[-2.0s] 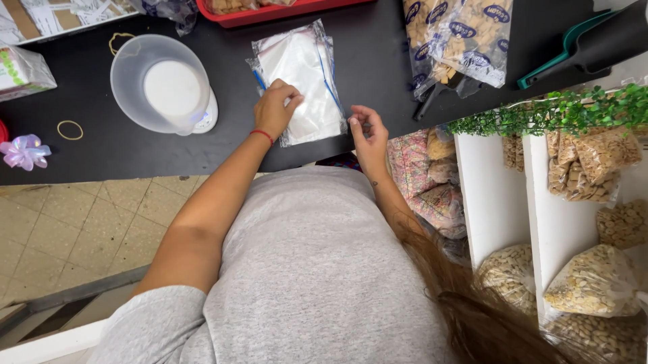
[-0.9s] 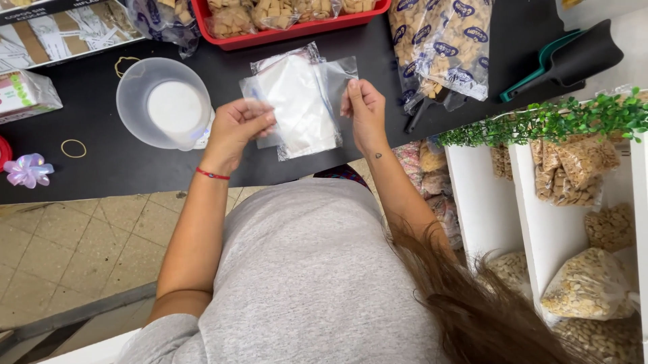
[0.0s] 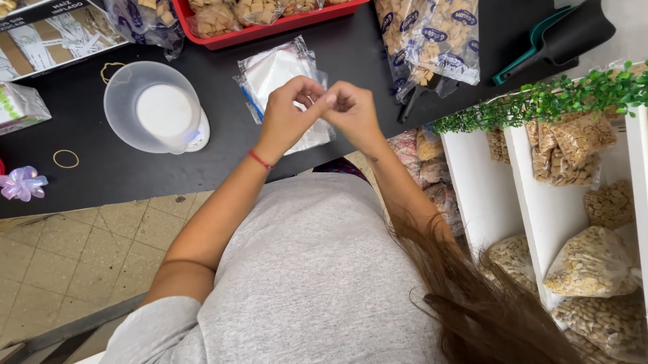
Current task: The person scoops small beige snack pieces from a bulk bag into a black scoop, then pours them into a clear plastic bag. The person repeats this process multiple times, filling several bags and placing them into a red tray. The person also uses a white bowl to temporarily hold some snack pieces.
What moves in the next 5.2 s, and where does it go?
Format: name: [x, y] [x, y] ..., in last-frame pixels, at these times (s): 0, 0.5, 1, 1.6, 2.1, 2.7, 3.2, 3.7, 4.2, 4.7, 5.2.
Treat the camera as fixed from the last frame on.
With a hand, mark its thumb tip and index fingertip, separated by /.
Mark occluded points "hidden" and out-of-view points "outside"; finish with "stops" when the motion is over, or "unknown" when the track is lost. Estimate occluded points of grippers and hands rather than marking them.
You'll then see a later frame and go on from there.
small clear plastic bag: [316, 101] [340, 102] [357, 85] [365, 78] [380, 78] [354, 72] [369, 84] [369, 98] [371, 77] [383, 71] [371, 63]
black plastic scoop: [415, 97] [415, 97] [415, 97] [415, 97] [415, 97] [415, 97] [415, 97] [416, 91] [437, 117] [417, 86] [404, 58]
left hand: [331, 98]/[320, 91] [331, 101]/[321, 99] [346, 82]/[342, 58] [335, 81]/[332, 82] [344, 78]/[363, 67] [375, 108]/[391, 89] [349, 85]/[354, 76] [340, 91]/[353, 89] [344, 77]/[357, 70] [360, 79]/[384, 52] [353, 85]/[368, 41]
right hand: [312, 105]/[326, 105] [341, 100]/[349, 102] [349, 92]/[360, 96] [371, 81]/[380, 84] [384, 70]/[389, 60] [348, 88]/[330, 70] [398, 93]/[401, 80] [407, 99]/[424, 94] [440, 148]/[454, 138] [452, 119]/[456, 102] [447, 75]/[445, 56]

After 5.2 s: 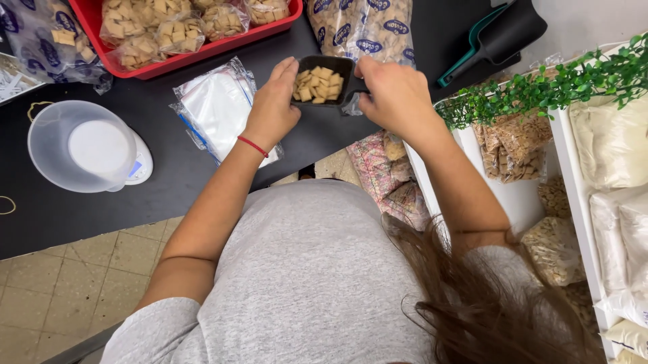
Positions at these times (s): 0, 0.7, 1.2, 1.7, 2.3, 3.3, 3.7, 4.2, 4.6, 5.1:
small clear plastic bag: [295, 89] [293, 69] [324, 55] [324, 55] [324, 55] [324, 55] [324, 55] [324, 55] [305, 62] [301, 70]
black plastic scoop: [326, 82] [379, 109] [399, 102] [394, 90] [378, 84] [373, 60] [382, 53] [380, 98] [367, 132] [347, 142]
left hand: [287, 108]/[296, 63] [277, 98]/[287, 50] [345, 144]/[353, 126] [348, 103]/[343, 69] [348, 98]/[351, 73] outside outside [323, 115]/[315, 99] [305, 95]/[311, 92] [297, 96]/[305, 87]
right hand: [370, 95]/[366, 77] [405, 137]/[409, 121] [392, 140]/[403, 128] [385, 130]/[393, 117] [363, 108]/[372, 95] [359, 80]/[365, 73] [367, 77]/[375, 64] [377, 135]/[388, 125] [371, 169]/[378, 161] [350, 178]/[357, 168]

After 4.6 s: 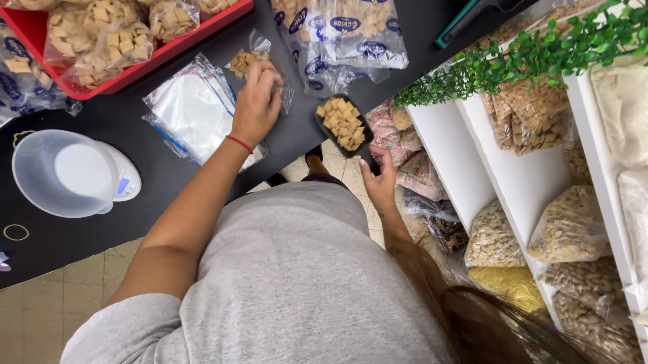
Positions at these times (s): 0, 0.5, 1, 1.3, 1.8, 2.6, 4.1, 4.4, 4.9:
small clear plastic bag: [254, 65] [260, 68] [262, 66] [258, 65] [256, 67] [275, 66] [273, 73] stops
black plastic scoop: [345, 126] [321, 139] [324, 139] [323, 135] [321, 123] [311, 90] [350, 62] [349, 61] [367, 85]
left hand: [275, 92]/[278, 88] [269, 91]/[275, 80] [288, 83]/[301, 79] [288, 86]/[294, 93] [273, 99]/[301, 77] [275, 90]/[296, 59] [345, 141]/[346, 106] [341, 140]/[344, 107] [332, 139]/[342, 114]
right hand: [362, 159]/[369, 149] [339, 172]/[347, 159] [341, 174]/[348, 161] [342, 170]/[349, 158] [344, 159]/[350, 146] [350, 112]/[347, 94] [351, 71]/[362, 55] [353, 62]/[365, 53] [376, 114]/[388, 103]

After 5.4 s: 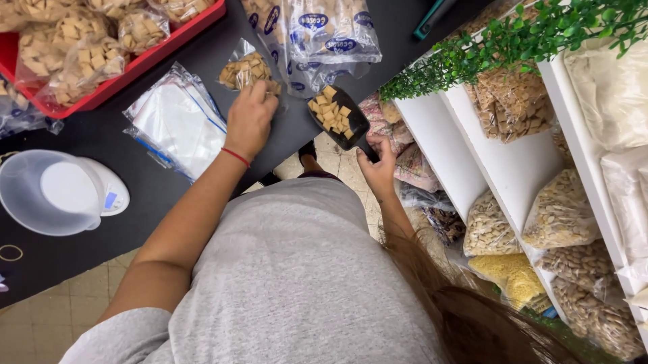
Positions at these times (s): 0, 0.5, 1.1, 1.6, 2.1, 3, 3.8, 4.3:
small clear plastic bag: [250, 73] [240, 77] [243, 71] [244, 73] [249, 80] [264, 86] [137, 114] [29, 198]
black plastic scoop: [339, 117] [314, 117] [326, 138] [317, 155] [299, 135] [313, 82] [261, 113] [195, 174]
left hand: [274, 102]/[271, 108] [251, 90]/[258, 89] [280, 106]/[270, 104] [260, 109]/[270, 113] [248, 107]/[277, 84] [252, 108]/[260, 62] [106, 154]/[93, 88] [24, 220]/outside
right hand: [359, 149]/[368, 137] [345, 148]/[350, 139] [349, 172]/[357, 165] [334, 190]/[341, 181] [334, 166]/[335, 154] [363, 104]/[360, 81] [308, 121]/[303, 107] [240, 166]/[231, 154]

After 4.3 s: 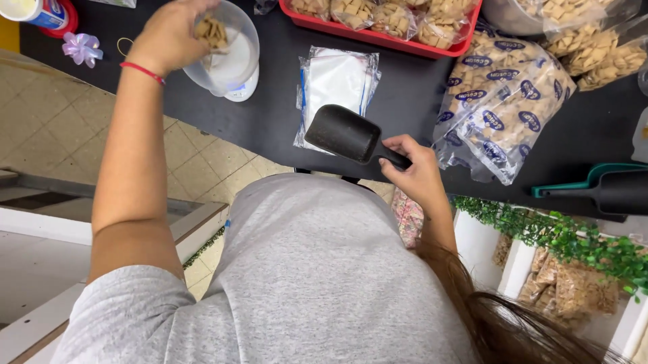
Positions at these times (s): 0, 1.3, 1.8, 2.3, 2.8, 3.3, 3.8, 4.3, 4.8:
small clear plastic bag: [212, 35] [227, 58] [227, 58] [227, 58] [227, 58] [227, 58] [227, 58] [219, 59] [230, 55]
black plastic scoop: [346, 135] [365, 150] [437, 184] [463, 161] [460, 149] [440, 183] [360, 112] [289, 69] [257, 44]
left hand: [200, 47]/[220, 8] [340, 131]/[325, 111] [335, 133]/[323, 108] [337, 126]/[332, 118] [338, 130]/[333, 121] [336, 129]/[330, 121] [283, 79]/[282, 77] [236, 71]/[248, 37] [211, 65]/[223, 21]
right hand: [382, 161]/[383, 148] [387, 184]/[392, 175] [438, 217]/[448, 213] [457, 177]/[471, 175] [456, 159]/[470, 157] [439, 213]/[453, 209] [384, 142]/[391, 131] [327, 90]/[329, 75] [305, 63]/[304, 44]

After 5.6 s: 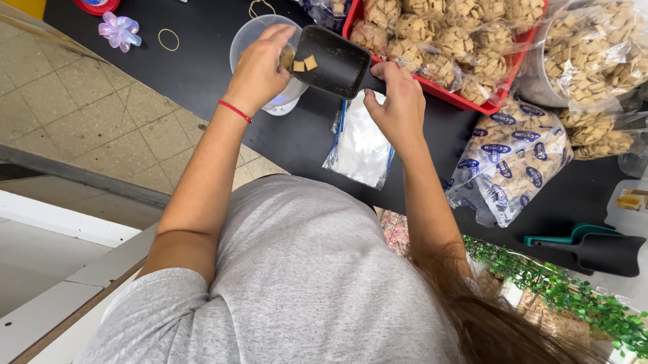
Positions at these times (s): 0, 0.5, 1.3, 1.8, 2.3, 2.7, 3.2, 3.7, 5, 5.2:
black plastic scoop: [332, 63] [392, 103] [419, 178] [427, 191] [471, 211] [477, 188] [488, 203] stops
small clear plastic bag: hidden hidden hidden hidden [370, 130] [379, 134] [416, 163] [393, 157] stops
left hand: [274, 68]/[294, 29] [307, 104]/[321, 89] [368, 150]/[366, 129] [368, 145]/[365, 130] [367, 146]/[366, 133] [382, 128]/[379, 133] [410, 151]/[409, 160] [347, 125]/[367, 136] [379, 153]/[380, 148] [386, 144]/[388, 144]
right hand: [368, 92]/[375, 77] [410, 140]/[420, 130] [419, 212]/[430, 208] [421, 225]/[433, 223] [453, 233]/[462, 236] [471, 193]/[483, 195] [441, 185]/[409, 165] [428, 148]/[421, 161] [395, 157]/[410, 162] [386, 161]/[403, 162]

